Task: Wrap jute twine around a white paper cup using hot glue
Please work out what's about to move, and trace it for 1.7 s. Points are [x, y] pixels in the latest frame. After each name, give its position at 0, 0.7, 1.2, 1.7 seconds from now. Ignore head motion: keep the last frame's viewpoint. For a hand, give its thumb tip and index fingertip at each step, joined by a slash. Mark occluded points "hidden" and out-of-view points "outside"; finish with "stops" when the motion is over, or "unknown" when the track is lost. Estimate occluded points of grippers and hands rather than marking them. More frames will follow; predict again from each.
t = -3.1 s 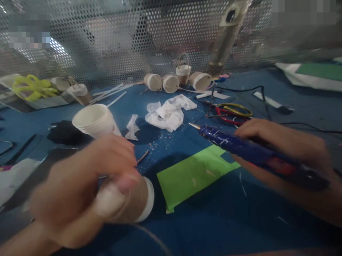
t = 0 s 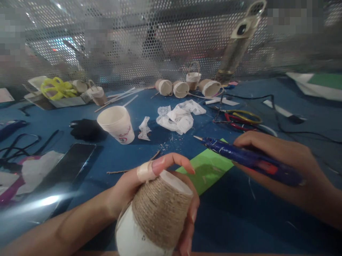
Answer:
twine-wrapped white paper cup: [155, 217] [154, 218] [174, 199] [177, 181]
jute twine strand: [117, 224] [115, 225] [156, 232] [174, 219]
left hand: [163, 148]/[191, 173] [161, 155]/[190, 174] [169, 156]/[184, 155] [175, 144]/[185, 159]

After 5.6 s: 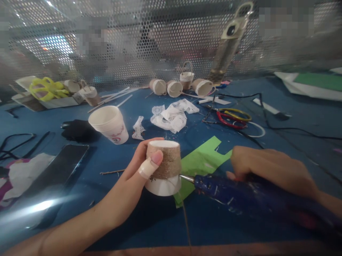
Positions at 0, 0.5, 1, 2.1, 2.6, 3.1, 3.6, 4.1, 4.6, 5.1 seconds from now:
twine-wrapped white paper cup: [164, 168] [164, 168] [163, 168] [174, 164] [171, 161] [176, 169] [181, 175] [185, 179] [189, 185] [196, 191]
blue hot glue gun: hidden [261, 201] [250, 182] [220, 152] stops
jute twine strand: [186, 217] [184, 220] [186, 215] [197, 218] [219, 193] [223, 189] [224, 192] [227, 205] [229, 201] [236, 203]
left hand: [158, 145]/[164, 145] [155, 146]/[165, 143] [158, 141]/[164, 142] [173, 140]/[175, 138] [168, 142]/[168, 135] [169, 146]/[172, 141] [173, 150]/[178, 144] [174, 155]/[183, 147] [172, 160]/[186, 147] [173, 150]/[204, 152]

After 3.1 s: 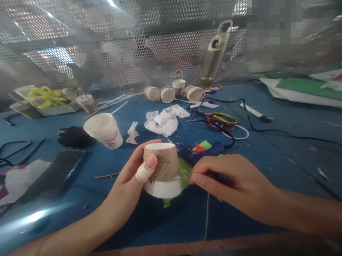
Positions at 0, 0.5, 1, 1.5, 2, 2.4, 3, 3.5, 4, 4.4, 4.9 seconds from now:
twine-wrapped white paper cup: [162, 170] [166, 175] [169, 178] [172, 184] [175, 188] [178, 191] [180, 196] [183, 203] [182, 201] [162, 182] [161, 178]
jute twine strand: [202, 186] [202, 188] [205, 200] [205, 196] [206, 196] [209, 199] [211, 203] [212, 214] [210, 211] [204, 193] [188, 211]
left hand: [154, 149]/[161, 145] [158, 153]/[166, 147] [159, 157]/[170, 150] [157, 161]/[172, 150] [156, 152]/[184, 154] [154, 152]/[188, 153] [153, 152]/[189, 157] [147, 163]/[192, 157] [166, 194]/[191, 164] [157, 164]/[172, 157] [160, 153]/[171, 154]
right hand: [191, 175]/[196, 188] [190, 176]/[198, 190] [192, 179]/[204, 191] [183, 208]/[179, 158] [195, 207]/[186, 163] [189, 218]/[190, 158] [189, 223]/[192, 155] [193, 239]/[196, 156] [191, 227]/[197, 159] [205, 209]/[190, 158] [215, 157]/[197, 152]

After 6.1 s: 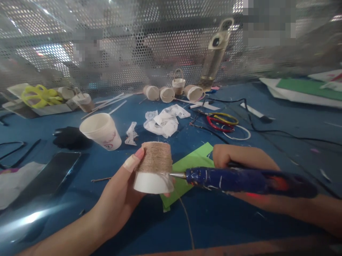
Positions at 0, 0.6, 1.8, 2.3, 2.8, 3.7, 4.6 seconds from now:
twine-wrapped white paper cup: [154, 168] [160, 174] [156, 170] [156, 169] [156, 169] [154, 168] [159, 168]
blue hot glue gun: [247, 182] hidden hidden [250, 192] [251, 195] hidden [204, 164]
jute twine strand: [186, 215] [189, 216] [188, 214] [189, 216] [189, 218] [181, 216] [193, 211]
left hand: [147, 147]/[158, 148] [152, 147]/[161, 148] [148, 148]/[153, 143] [150, 151]/[155, 143] [150, 150]/[151, 142] [148, 151]/[153, 144] [158, 160]/[153, 144]

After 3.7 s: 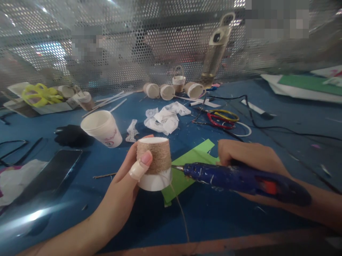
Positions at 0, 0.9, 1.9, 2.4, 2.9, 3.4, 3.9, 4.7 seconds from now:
twine-wrapped white paper cup: [154, 164] [160, 163] [169, 169] [174, 173] [181, 180] [179, 177] [169, 172] [157, 167]
blue hot glue gun: hidden [204, 159] [204, 159] [204, 159] [204, 159] [204, 159] [204, 159] [196, 159]
jute twine strand: [182, 210] [193, 204] [199, 173] [199, 175] [203, 181] [205, 178] [199, 179] [199, 203]
left hand: [148, 146]/[154, 140] [158, 155]/[154, 140] [167, 160]/[165, 144] [168, 162]/[171, 146] [172, 173]/[177, 150] [170, 166]/[177, 150] [161, 154]/[163, 141] [151, 141]/[166, 141]

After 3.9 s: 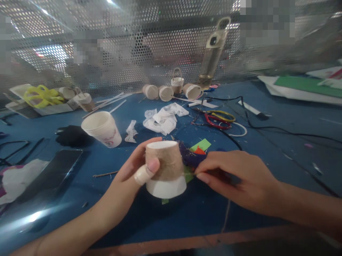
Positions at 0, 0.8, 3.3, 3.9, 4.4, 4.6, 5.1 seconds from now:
twine-wrapped white paper cup: [165, 169] [154, 165] [154, 165] [149, 161] [157, 164] [157, 163] [163, 167]
jute twine strand: [194, 176] [192, 198] [182, 208] [179, 203] [192, 199] [194, 184] [194, 172]
left hand: [157, 152]/[161, 141] [148, 140]/[163, 140] [147, 142]/[155, 141] [141, 140]/[149, 138] [152, 147]/[153, 140] [155, 148]/[153, 140] [159, 148]/[159, 141]
right hand: [199, 171]/[198, 176] [208, 163]/[192, 154] unknown

